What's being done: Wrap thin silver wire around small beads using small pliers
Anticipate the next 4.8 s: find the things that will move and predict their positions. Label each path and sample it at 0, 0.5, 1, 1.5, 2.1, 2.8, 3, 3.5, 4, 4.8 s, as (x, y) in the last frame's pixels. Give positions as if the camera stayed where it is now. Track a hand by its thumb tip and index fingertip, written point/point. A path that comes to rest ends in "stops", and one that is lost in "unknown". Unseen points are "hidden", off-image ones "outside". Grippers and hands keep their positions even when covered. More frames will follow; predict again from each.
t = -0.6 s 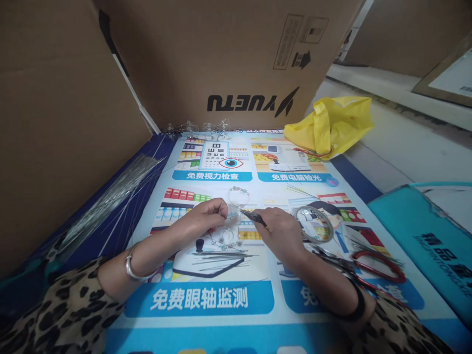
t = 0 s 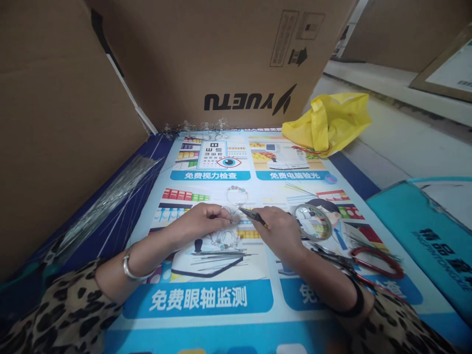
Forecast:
small dark pliers: (252, 215) (252, 215) (261, 208) (247, 221) stops
beaded silver wire ring: (226, 233) (225, 228) (224, 223) (223, 230) stops
left hand: (234, 223)/(234, 226) (230, 214)/(227, 221) (226, 211)/(224, 217) (230, 217)/(228, 223) (232, 218)/(226, 228) stops
right hand: (254, 217)/(252, 214) (254, 218)/(252, 214) (254, 213)/(254, 204) (253, 224)/(252, 221) (255, 221)/(253, 218) (257, 222)/(257, 224) (258, 223)/(255, 224) (257, 222)/(252, 218) stops

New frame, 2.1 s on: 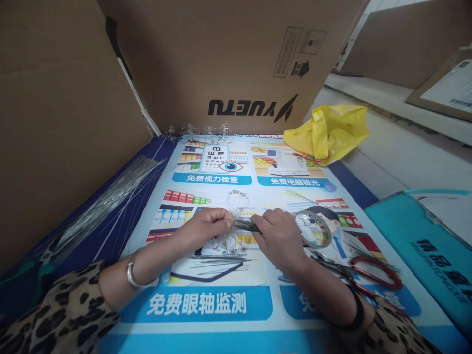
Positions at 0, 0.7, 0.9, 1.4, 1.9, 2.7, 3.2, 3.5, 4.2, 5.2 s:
small dark pliers: (248, 226) (247, 228) (247, 227) (247, 226) (248, 225) (247, 227) (247, 227) (247, 224) (252, 224) (258, 221)
beaded silver wire ring: (226, 237) (226, 238) (226, 238) (226, 238) (227, 237) (226, 237) (226, 238) (226, 231) (224, 229) (232, 223)
left hand: (234, 222)/(227, 232) (234, 223)/(228, 232) (234, 223)/(228, 233) (233, 224)/(229, 232) (232, 224)/(229, 231) (233, 224)/(229, 232) (234, 225)/(229, 232) (228, 216)/(226, 221) (227, 212)/(223, 219) (229, 224)/(232, 205)

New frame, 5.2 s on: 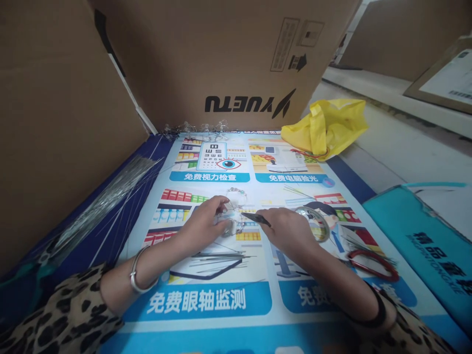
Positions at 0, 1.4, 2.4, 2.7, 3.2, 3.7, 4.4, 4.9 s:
beaded silver wire ring: (231, 220) (233, 229) (231, 233) (231, 232) (231, 233) (231, 233) (227, 226) (227, 226)
left hand: (228, 222)/(230, 202) (230, 219)/(230, 223) (227, 230)/(236, 230) (227, 229)/(234, 230) (228, 225)/(238, 225) (229, 224)/(236, 229) (227, 215)/(232, 218) (226, 215)/(229, 216)
right hand: (262, 220)/(259, 219) (261, 224)/(257, 222) (261, 226)/(256, 225) (260, 225)/(256, 225) (259, 224)/(254, 224) (260, 225)/(254, 223) (256, 217)/(256, 220) (253, 217)/(254, 220)

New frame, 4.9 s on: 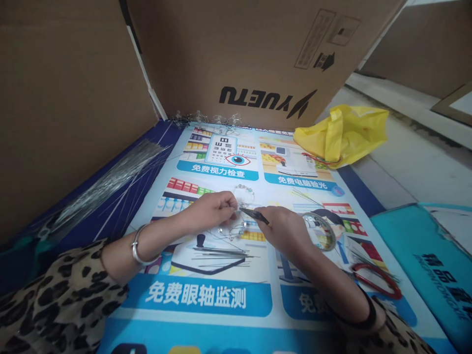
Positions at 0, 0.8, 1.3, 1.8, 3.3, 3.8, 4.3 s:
left hand: (233, 212)/(236, 213) (234, 213)/(236, 213) (234, 222)/(239, 216) (239, 223)/(241, 217) (236, 217)/(244, 217) (239, 222)/(243, 216) (240, 221)/(246, 213)
right hand: (260, 217)/(259, 220) (255, 218)/(249, 213) (252, 218)/(249, 220) (252, 219)/(250, 221) (258, 219)/(253, 217) stops

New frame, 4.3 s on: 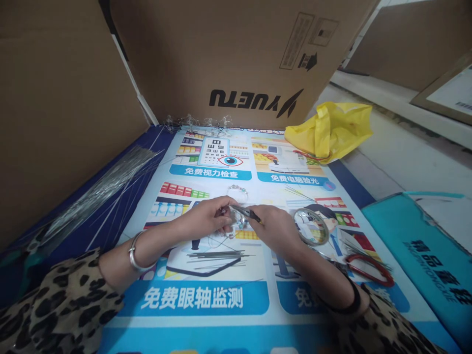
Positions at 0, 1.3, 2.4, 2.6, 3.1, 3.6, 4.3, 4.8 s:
small dark pliers: (249, 213) (247, 213) (253, 210) (258, 207) (252, 212) (247, 216) (246, 217) (242, 236)
left hand: (233, 221)/(240, 212) (234, 212)/(234, 220) (236, 211)/(234, 217) (236, 211)/(234, 216) (236, 213)/(233, 219) (232, 217)/(232, 225) (231, 218)/(232, 224) (235, 202)/(232, 216)
right hand: (253, 218)/(249, 218) (246, 216)/(245, 220) (246, 214)/(249, 222) (250, 210)/(246, 213) (256, 215)/(253, 212) (257, 216)/(256, 215) (256, 218)/(255, 217) (247, 228)/(235, 218)

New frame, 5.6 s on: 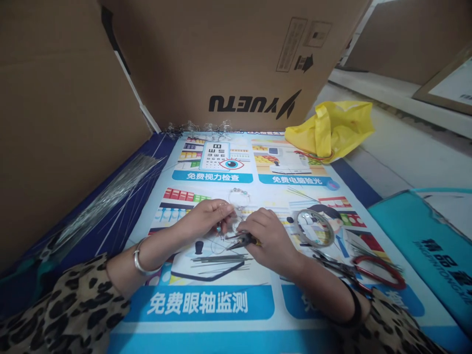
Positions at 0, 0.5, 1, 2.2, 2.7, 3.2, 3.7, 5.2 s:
small dark pliers: (243, 240) (262, 216) (260, 219) (260, 216) (261, 212) (260, 214) (255, 218) (258, 213)
left hand: (236, 206)/(233, 220) (233, 209)/(230, 215) (236, 211)/(233, 220) (230, 202)/(228, 209) (236, 215)/(238, 220) (233, 213)/(234, 217) stops
right hand: (247, 236)/(238, 232) (249, 218)/(247, 220) (246, 220)/(244, 222) (247, 218)/(246, 221) (248, 216)/(248, 219) (247, 216)/(247, 220) (245, 222)/(247, 226) (248, 217)/(255, 226)

